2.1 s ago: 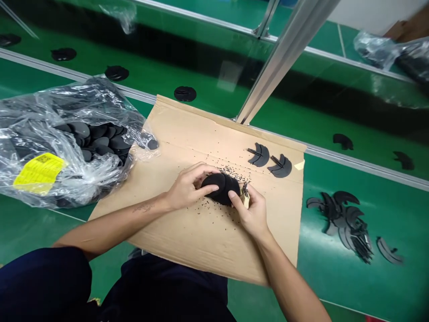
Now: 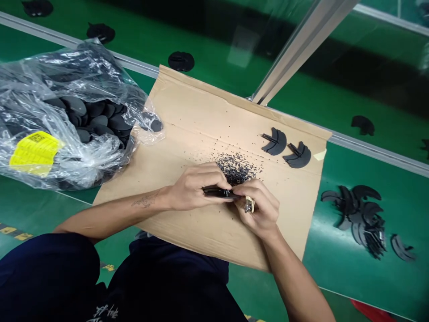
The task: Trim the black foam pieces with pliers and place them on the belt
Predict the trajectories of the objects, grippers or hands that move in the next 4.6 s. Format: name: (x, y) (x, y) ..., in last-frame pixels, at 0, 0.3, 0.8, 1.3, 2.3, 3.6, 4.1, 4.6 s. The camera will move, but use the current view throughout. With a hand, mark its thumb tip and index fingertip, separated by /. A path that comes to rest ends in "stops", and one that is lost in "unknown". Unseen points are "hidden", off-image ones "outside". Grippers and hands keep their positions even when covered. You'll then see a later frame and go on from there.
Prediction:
pliers with cream handles: (249, 204) (251, 203) (251, 205) (255, 204) (245, 190) (246, 191) (246, 185) (239, 210)
black crescent piece with stem: (228, 194) (229, 191) (228, 193) (227, 196) (227, 184) (226, 186) (228, 179) (231, 184)
black rounded foam piece: (214, 191) (215, 186) (215, 188) (211, 196) (214, 181) (213, 184) (214, 177) (221, 185)
left hand: (233, 198)/(232, 190) (234, 197)/(237, 185) (233, 202)/(231, 196) (230, 195)/(230, 191) (229, 188)/(236, 180) (230, 193)/(237, 184) (229, 182)/(234, 172) (217, 176)/(230, 177)
right hand: (234, 195)/(231, 193) (234, 193)/(234, 193) (234, 196)/(233, 197) (233, 196)/(233, 196) (241, 184)/(237, 183) (242, 183)/(236, 184) (243, 183)/(239, 176) (238, 192)/(234, 191)

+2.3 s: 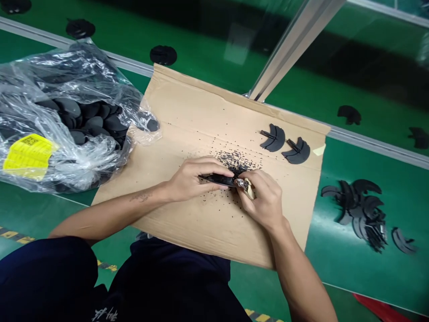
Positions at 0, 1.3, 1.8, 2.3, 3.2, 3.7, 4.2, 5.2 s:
pliers with cream handles: (245, 186) (246, 187) (245, 182) (239, 207) (245, 187) (244, 189) (244, 190) (242, 193)
black crescent piece with stem: (227, 181) (225, 183) (226, 176) (230, 181) (234, 191) (234, 195) (234, 197) (234, 200)
black rounded foam piece: (212, 178) (212, 181) (212, 174) (220, 182) (223, 188) (223, 191) (223, 193) (222, 196)
left hand: (228, 185)/(235, 176) (229, 189)/(236, 181) (228, 179)/(233, 168) (216, 173)/(229, 174) (222, 183)/(236, 181) (221, 184)/(235, 185) stops
right hand: (240, 180)/(236, 179) (242, 180)/(236, 180) (242, 180)/(238, 173) (238, 189)/(233, 188) (243, 181)/(239, 176) (246, 176)/(241, 175) (241, 179)/(240, 173) (245, 181)/(238, 178)

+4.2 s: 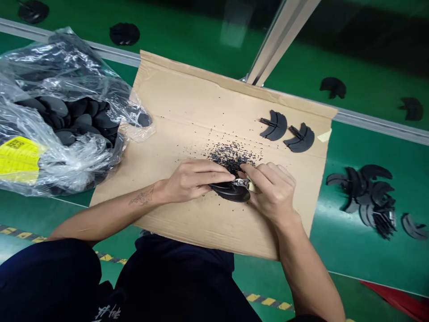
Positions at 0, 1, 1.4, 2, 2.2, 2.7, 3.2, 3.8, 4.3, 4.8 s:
pliers with cream handles: (243, 183) (242, 187) (243, 179) (248, 174) (251, 178) (244, 190) (254, 185) (244, 179) (245, 174) (334, 185)
black crescent piece with stem: (234, 191) (234, 195) (233, 187) (231, 176) (230, 179) (227, 178) (226, 129) (211, 90) (200, 60) (200, 60)
black rounded foam piece: (222, 188) (221, 191) (217, 188) (215, 177) (214, 179) (216, 177) (214, 126) (200, 87) (190, 58) (190, 58)
black crescent piece with stem: (332, 87) (332, 87) (332, 87) (332, 87) (332, 87) (332, 87) (332, 87) (332, 87) (399, 83) hidden
left hand: (221, 181)/(235, 181) (218, 182)/(234, 183) (223, 189)/(235, 178) (221, 182)/(239, 166) (222, 182)/(242, 165) (226, 186)/(240, 170) (224, 121)/(225, 119) (257, 65)/(251, 69) (324, 91)/(320, 92) (320, 109)/(294, 116)
right hand: (240, 173)/(239, 167) (245, 174)/(237, 172) (247, 169)/(242, 165) (251, 170)/(244, 162) (249, 173)/(242, 167) (243, 182)/(238, 177) (254, 178)/(247, 161) (244, 180)/(249, 168) (247, 181)/(236, 176) (287, 172)/(320, 165)

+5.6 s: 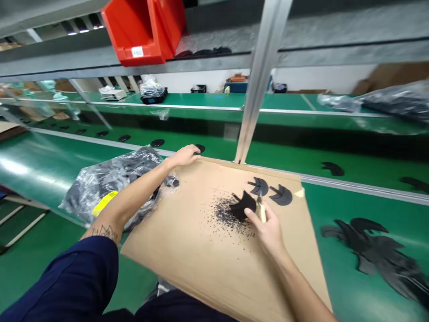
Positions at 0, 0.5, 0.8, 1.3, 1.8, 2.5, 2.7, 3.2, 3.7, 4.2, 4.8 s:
pliers with cream handles: (261, 208) (260, 207) (261, 208) (256, 209) (247, 212) (246, 212) (247, 212) (246, 220) (241, 224) (240, 228) (241, 227)
black crescent piece with stem: (200, 148) (190, 152) stops
black crescent piece with stem: (244, 206) (242, 205) (243, 205) (239, 209) (236, 217) (234, 224) (234, 223) (232, 218) (229, 219) (227, 223) (226, 222)
black rounded foam piece: hidden hidden hidden (221, 198) (223, 209) (222, 219) (222, 218) (217, 213) (216, 215) stops
left hand: (199, 156)/(198, 155) (162, 185)/(165, 177) (170, 181)/(170, 182) (227, 202)/(223, 199) (225, 211)/(227, 199) (226, 219)/(233, 208) (226, 219)/(234, 207) (227, 217)/(229, 208) (223, 216)/(227, 210) (225, 220)/(225, 213) (225, 221)/(226, 214)
right hand: (246, 205)/(250, 201) (242, 204)/(248, 204) (244, 204)/(248, 202) (240, 209)/(244, 208) (232, 212)/(234, 209) (231, 211)/(239, 215) (231, 211)/(238, 215) (231, 216)/(235, 216) (232, 220)/(230, 216) (230, 223)/(228, 219) (229, 224)/(228, 220)

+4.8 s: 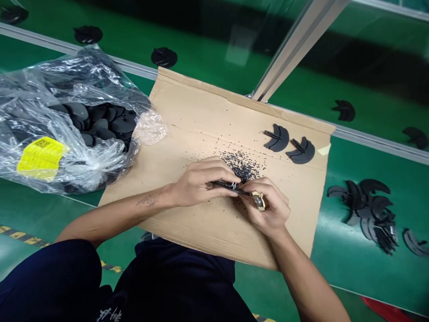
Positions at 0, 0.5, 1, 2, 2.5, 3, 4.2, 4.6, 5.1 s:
pliers with cream handles: (258, 200) (252, 185) (248, 187) (246, 184) (251, 191) (266, 189) (250, 187) (249, 191) (247, 183)
black crescent piece with stem: (236, 189) (235, 180) (232, 186) (230, 183) (232, 181) (239, 176) (236, 189) (235, 192) (233, 184)
black rounded foam piece: (220, 184) (222, 178) (220, 184) (217, 182) (218, 177) (227, 174) (223, 185) (223, 187) (219, 182)
left hand: (239, 195)/(242, 185) (235, 185)/(240, 175) (233, 187)/(242, 180) (234, 186)/(242, 175) (232, 182)/(234, 174) (220, 170)/(236, 169) (230, 185)/(244, 181) (230, 188)/(244, 184) (232, 186)/(245, 175)
right hand: (239, 191)/(241, 191) (247, 183)/(243, 171) (248, 181)/(242, 175) (248, 178)/(245, 173) (242, 185)/(239, 183) (250, 181)/(248, 175) (256, 178)/(246, 171) (253, 179)/(245, 175) (253, 179)/(245, 168)

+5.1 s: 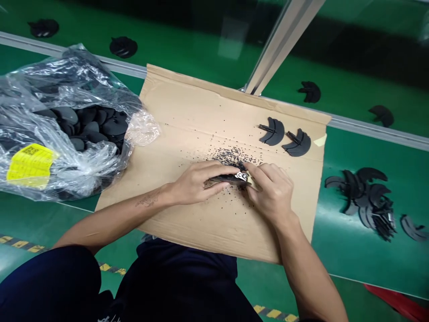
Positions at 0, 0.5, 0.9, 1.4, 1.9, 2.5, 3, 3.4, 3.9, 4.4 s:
pliers with cream handles: (245, 178) (248, 175) (240, 178) (234, 182) (287, 183) (268, 175) (275, 176) (271, 180) (266, 180) (264, 182)
black crescent piece with stem: (232, 180) (214, 121) (210, 71) (198, 65) stops
black rounded foam piece: (217, 179) (200, 125) (202, 68) (190, 63) stops
black crescent piece with stem: (310, 91) (310, 91) (310, 91) (310, 93) (256, 133) (246, 163) (238, 171) (239, 177) stops
black rounded foam piece: hidden hidden hidden hidden hidden hidden (226, 161) (227, 168) (225, 170) (224, 171)
left hand: (229, 182)/(241, 170) (197, 94)/(215, 104) (217, 65)/(224, 62) (320, 91)/(321, 93) (270, 124)/(271, 128) (108, 112)/(118, 115) (209, 160)/(216, 162) (231, 166)/(237, 151) (233, 168)/(240, 154) (234, 169)/(236, 159)
right hand: (251, 173)/(242, 163) (251, 174)/(245, 163) (246, 178)/(244, 173) (242, 184)/(241, 180) (279, 176)/(293, 158) (251, 168)/(256, 176) (257, 173)/(257, 180) (251, 173)/(257, 184) (246, 172)/(247, 176) (244, 174)/(247, 177)

